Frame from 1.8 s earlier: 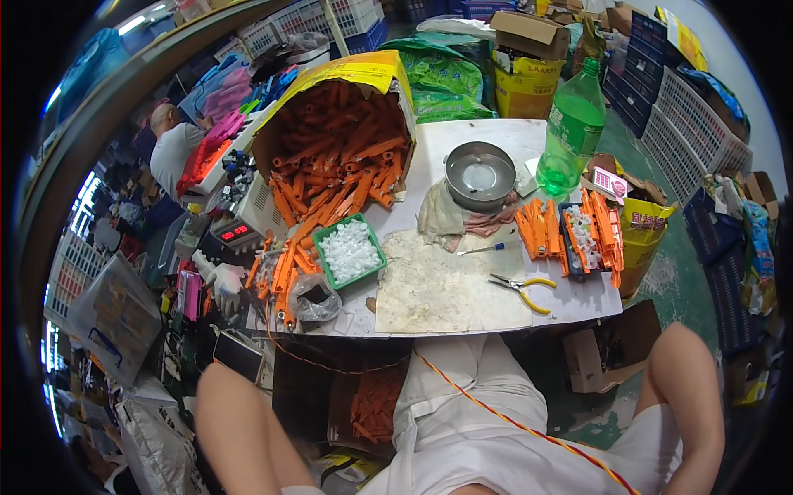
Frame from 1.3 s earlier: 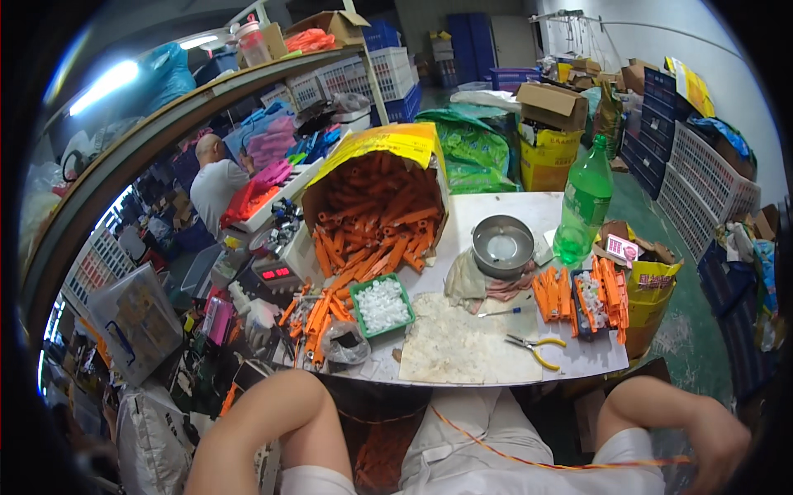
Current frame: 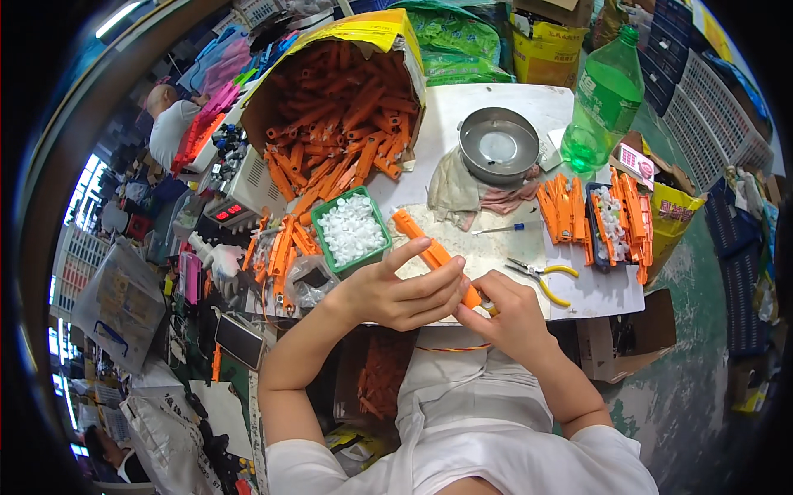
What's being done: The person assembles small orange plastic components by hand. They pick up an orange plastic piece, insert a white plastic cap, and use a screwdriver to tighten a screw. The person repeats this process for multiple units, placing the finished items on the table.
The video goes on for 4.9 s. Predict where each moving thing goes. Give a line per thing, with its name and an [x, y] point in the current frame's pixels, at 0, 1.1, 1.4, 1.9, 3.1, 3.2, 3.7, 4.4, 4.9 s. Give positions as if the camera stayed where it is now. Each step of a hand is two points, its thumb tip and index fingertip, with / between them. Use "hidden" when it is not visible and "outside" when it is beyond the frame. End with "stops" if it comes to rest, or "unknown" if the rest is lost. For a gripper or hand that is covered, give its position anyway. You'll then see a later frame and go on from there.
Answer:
orange plastic housing with motor: [436, 256] [470, 261] [462, 273] [465, 271] [446, 312] [445, 313] [459, 315] [456, 325] [457, 333]
small blue-handled screwdriver: [502, 229] [502, 229] [502, 229] [502, 229] [502, 229] [502, 229] [502, 229] [499, 301] [502, 310]
twisted red and yellow wire: [452, 349] [467, 351] [467, 353] [470, 355] [491, 344] stops
left hand: [446, 290]/[455, 282] [462, 280]/[449, 243] [481, 287]/[468, 249] [482, 284]/[470, 250] [455, 327]/[456, 294] [455, 327]/[455, 295] [470, 332]/[471, 296] [462, 334]/[462, 301] [464, 349]/[466, 310]
right hand: [454, 309]/[474, 296] [477, 307]/[493, 301] [470, 315]/[490, 305] [474, 313]/[491, 306] outside [437, 484]/outside [536, 222]/[531, 214] [526, 301]/[519, 298] [526, 311]/[515, 324]

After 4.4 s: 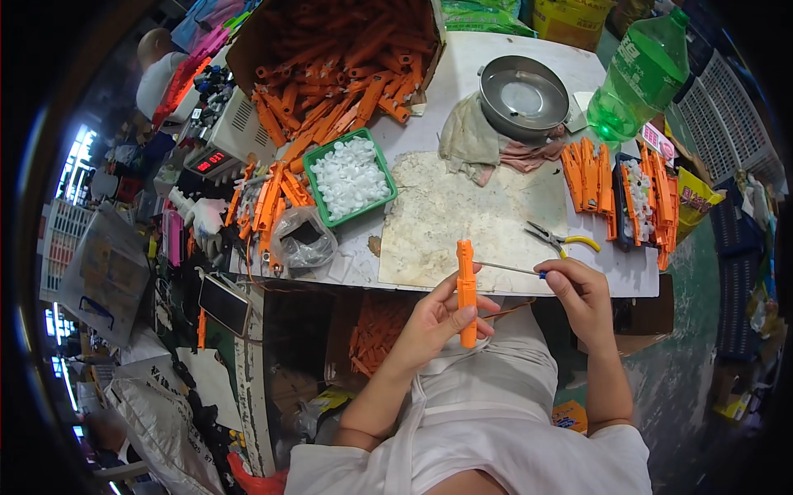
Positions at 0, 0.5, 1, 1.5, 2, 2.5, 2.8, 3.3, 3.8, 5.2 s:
orange plastic housing with motor: [467, 293] [468, 303] [466, 298] [469, 305] [467, 298] [468, 301] [461, 288] [469, 293] [489, 307] [445, 263]
small blue-handled screwdriver: [520, 271] [524, 281] [514, 303] [517, 309] [515, 309] [512, 314] [505, 328] [511, 325] [545, 267] [502, 273]
left hand: [475, 306]/[473, 266] [477, 322]/[478, 277] [475, 316]/[477, 272] [477, 325]/[479, 280] [474, 316]/[475, 270] [474, 318]/[477, 275] [468, 302]/[472, 261] [474, 310]/[476, 268] [487, 312]/[501, 287] [438, 274]/[444, 243]
right hand: [548, 273]/[539, 268] [548, 285]/[532, 297] [532, 309]/[519, 308] [531, 319]/[523, 314] [530, 317]/[517, 322] [528, 327]/[522, 313] [521, 338]/[512, 336] [524, 333]/[515, 338] [523, 285]/[516, 257] [524, 295]/[516, 273]

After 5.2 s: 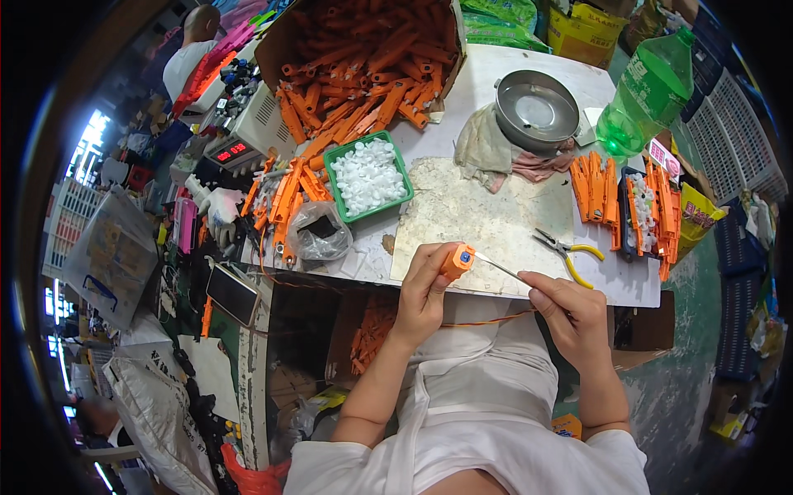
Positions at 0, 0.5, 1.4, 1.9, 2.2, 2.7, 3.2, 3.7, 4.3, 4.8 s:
orange plastic housing with motor: [456, 262] [458, 269] [461, 271] [462, 275] [457, 266] [467, 279] [465, 286] [462, 266] [468, 268] [468, 263]
small blue-handled screwdriver: [511, 273] [516, 283] [510, 295] [511, 298] [519, 290] [511, 293] [510, 297] stops
left hand: [449, 272]/[455, 244] [453, 279]/[459, 252] [447, 281]/[462, 255] [435, 287]/[460, 259] [452, 283]/[456, 257] [474, 293]/[469, 251] [475, 298]/[470, 259] [471, 273]/[465, 243] [477, 274]/[470, 242] [476, 270]/[471, 236]
right hand: [530, 295]/[524, 273] [530, 300]/[523, 281] [525, 311]/[520, 294] [522, 314]/[515, 298] [525, 309]/[517, 298] [527, 305]/[521, 303] [523, 308]/[518, 302] [521, 318]/[515, 308] [526, 322]/[520, 309] [523, 311]/[518, 315]

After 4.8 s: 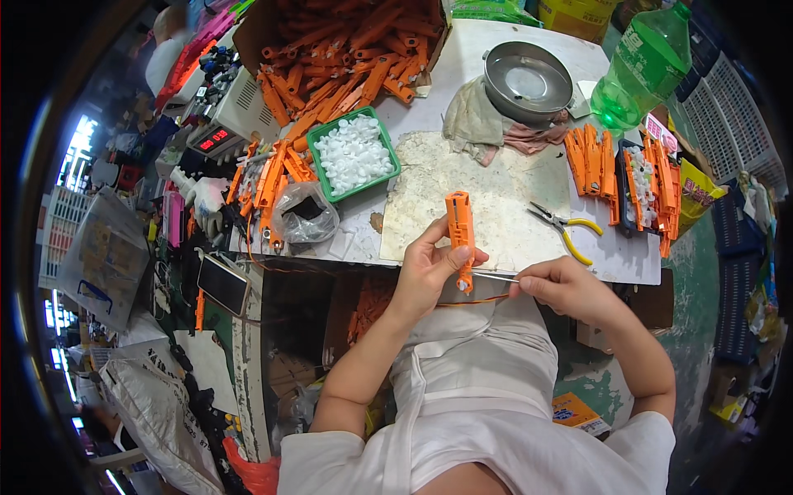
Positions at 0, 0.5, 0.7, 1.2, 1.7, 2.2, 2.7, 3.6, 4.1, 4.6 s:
orange plastic housing with motor: [461, 239] [443, 219] [446, 213] [471, 239] [471, 240] [470, 245] stops
orange plastic cover half: hidden hidden hidden [469, 234] [494, 182] [496, 196] stops
small blue-handled screwdriver: [507, 280] [524, 207] [528, 180] stops
left hand: [470, 246]/[464, 211] [449, 221]/[448, 198] [446, 214]/[443, 189] [434, 249]/[406, 206] [442, 251]/[433, 206] [447, 257]/[446, 230] [449, 267]/[463, 248] [445, 264]/[464, 251] [445, 262]/[464, 251] [413, 337]/[419, 336]
right hand: [520, 288]/[515, 293] [538, 248]/[532, 233] [533, 200]/[534, 181] [495, 253]/[492, 228] [503, 204]/[502, 187] [486, 216]/[476, 204] [482, 233]/[481, 225] [468, 226]/[477, 231] [476, 251]/[477, 235] [483, 259]/[479, 238]

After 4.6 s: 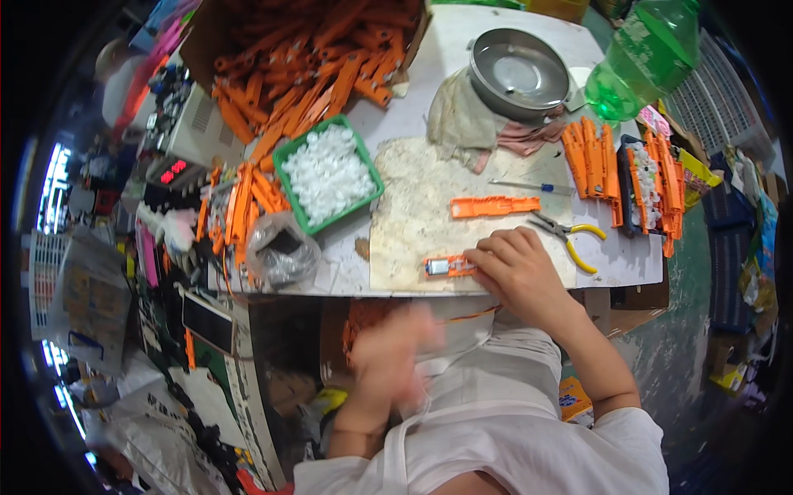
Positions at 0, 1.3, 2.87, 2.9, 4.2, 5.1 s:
thin metal pin: hidden hidden hidden hidden [469, 274] [643, 286]
left hand: [416, 382]/[423, 381] [420, 445]/[437, 433] [447, 270]/[446, 259] [446, 269]/[446, 258] [458, 278]/[458, 270] [637, 165]/[635, 153]
right hand: [479, 277]/[473, 256] [478, 295]/[474, 278] [488, 308]/[494, 286] [479, 291]/[486, 269] [472, 292]/[480, 270] [649, 290]/[647, 291]

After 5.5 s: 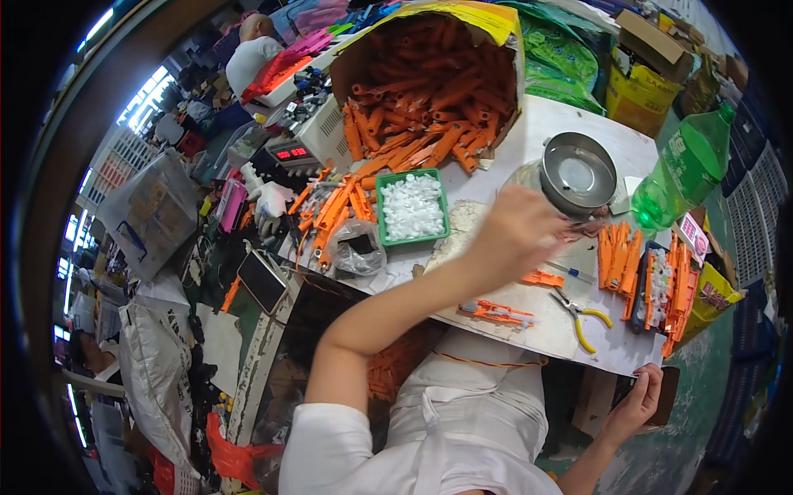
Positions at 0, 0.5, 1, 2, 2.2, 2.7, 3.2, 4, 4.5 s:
small white plastic cap: hidden [393, 212] [426, 268] [506, 333] [500, 335] [500, 340] [500, 329] [489, 309] hidden
thin metal pin: [634, 374] [566, 343] [548, 339] [511, 331] hidden hidden hidden hidden hidden
left hand: [558, 247]/[556, 231] [394, 218]/[391, 209] [436, 272]/[433, 264] [491, 328]/[510, 329] [488, 334]/[504, 337] [487, 339]/[499, 348] [483, 337]/[491, 339] [483, 344]/[483, 315] [482, 339]/[484, 315]
right hand: [642, 373]/[638, 377] [572, 341]/[572, 342] [549, 340]/[550, 338] [502, 336]/[512, 328] [504, 334]/[506, 326] [506, 339]/[505, 328] [504, 328]/[509, 321] [493, 310]/[496, 303] [504, 294]/[507, 284]

